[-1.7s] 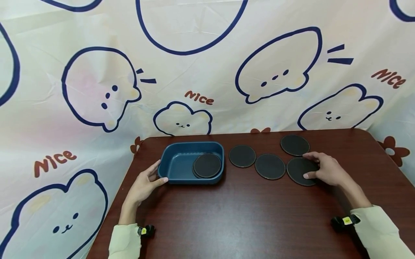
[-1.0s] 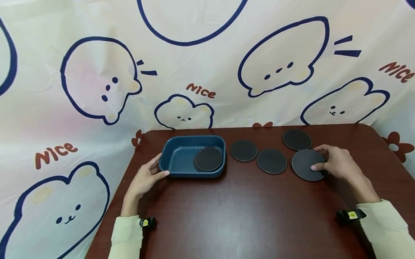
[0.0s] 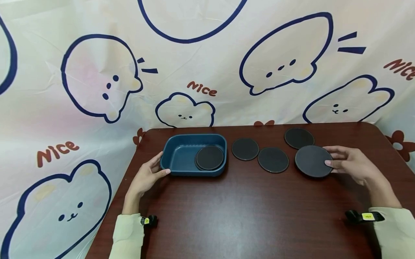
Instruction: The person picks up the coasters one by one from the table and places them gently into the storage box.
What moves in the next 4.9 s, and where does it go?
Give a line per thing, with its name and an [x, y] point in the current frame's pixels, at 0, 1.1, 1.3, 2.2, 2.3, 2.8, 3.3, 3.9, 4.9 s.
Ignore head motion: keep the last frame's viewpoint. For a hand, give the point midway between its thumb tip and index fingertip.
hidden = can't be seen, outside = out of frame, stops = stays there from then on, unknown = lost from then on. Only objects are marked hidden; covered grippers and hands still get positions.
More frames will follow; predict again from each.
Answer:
round black coaster: [314, 161] [319, 152] [317, 153] [308, 150] [307, 150] [303, 150] [296, 149] [291, 148] [278, 148]
right hand: [319, 155] [324, 149] [324, 149] [315, 146] [313, 146] [310, 146] [304, 145] [298, 144] [284, 143]

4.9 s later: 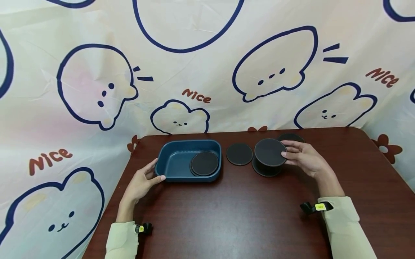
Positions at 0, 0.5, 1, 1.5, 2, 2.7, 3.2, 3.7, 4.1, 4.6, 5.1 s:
round black coaster: [271, 153] [259, 152] [250, 149] [241, 148] [233, 152] [219, 155] [214, 155] [209, 156] [206, 156] [204, 158] [205, 160]
right hand: [277, 147] [266, 146] [256, 145] [248, 145] [240, 148] [226, 150] [219, 149] [213, 148] [209, 148] [206, 149] [204, 150]

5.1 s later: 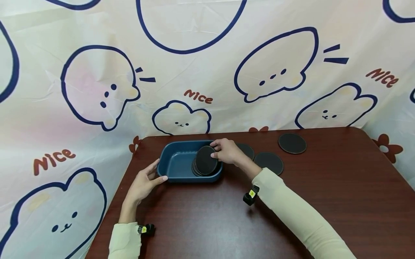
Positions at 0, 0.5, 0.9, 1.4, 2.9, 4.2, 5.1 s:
round black coaster: [292, 143] [292, 143] [292, 143] hidden [292, 143] [300, 149] [303, 152]
right hand: [206, 150] [224, 144] [249, 145] [273, 138] [289, 140] [303, 143] [307, 149]

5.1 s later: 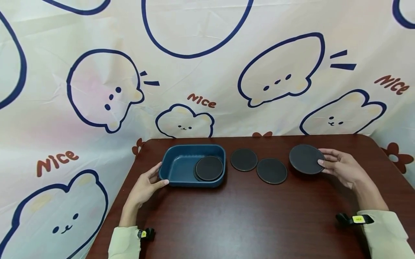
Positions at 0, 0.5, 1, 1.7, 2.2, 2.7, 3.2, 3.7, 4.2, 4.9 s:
round black coaster: [307, 159] [307, 159] [307, 159] [307, 160] [305, 159] [301, 159] [292, 158] [284, 157] [276, 159] [268, 161]
right hand: [312, 155] [313, 156] [313, 156] [313, 157] [310, 155] [306, 156] [298, 154] [290, 152] [282, 154] [274, 156]

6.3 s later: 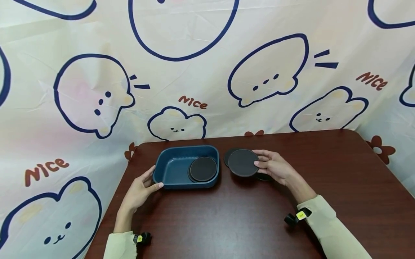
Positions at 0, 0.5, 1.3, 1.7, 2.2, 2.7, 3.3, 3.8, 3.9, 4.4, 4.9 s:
round black coaster: [244, 163] [238, 162] [230, 161] [226, 161] [219, 161] [214, 161] [208, 161] [206, 162] [205, 162] [203, 163] [202, 164]
right hand: [249, 156] [243, 156] [236, 154] [231, 154] [224, 154] [219, 155] [213, 154] [210, 154] [209, 154] [206, 154] [204, 155]

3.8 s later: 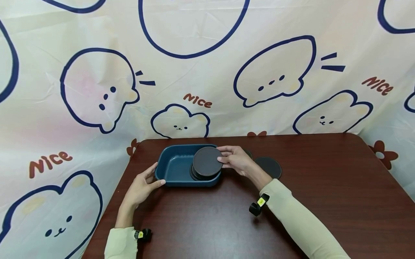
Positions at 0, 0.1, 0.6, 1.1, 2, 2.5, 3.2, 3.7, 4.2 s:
right hand: [213, 153] [212, 153] [209, 153] [207, 153] [218, 149] [252, 148] [266, 155] [262, 165] [267, 163]

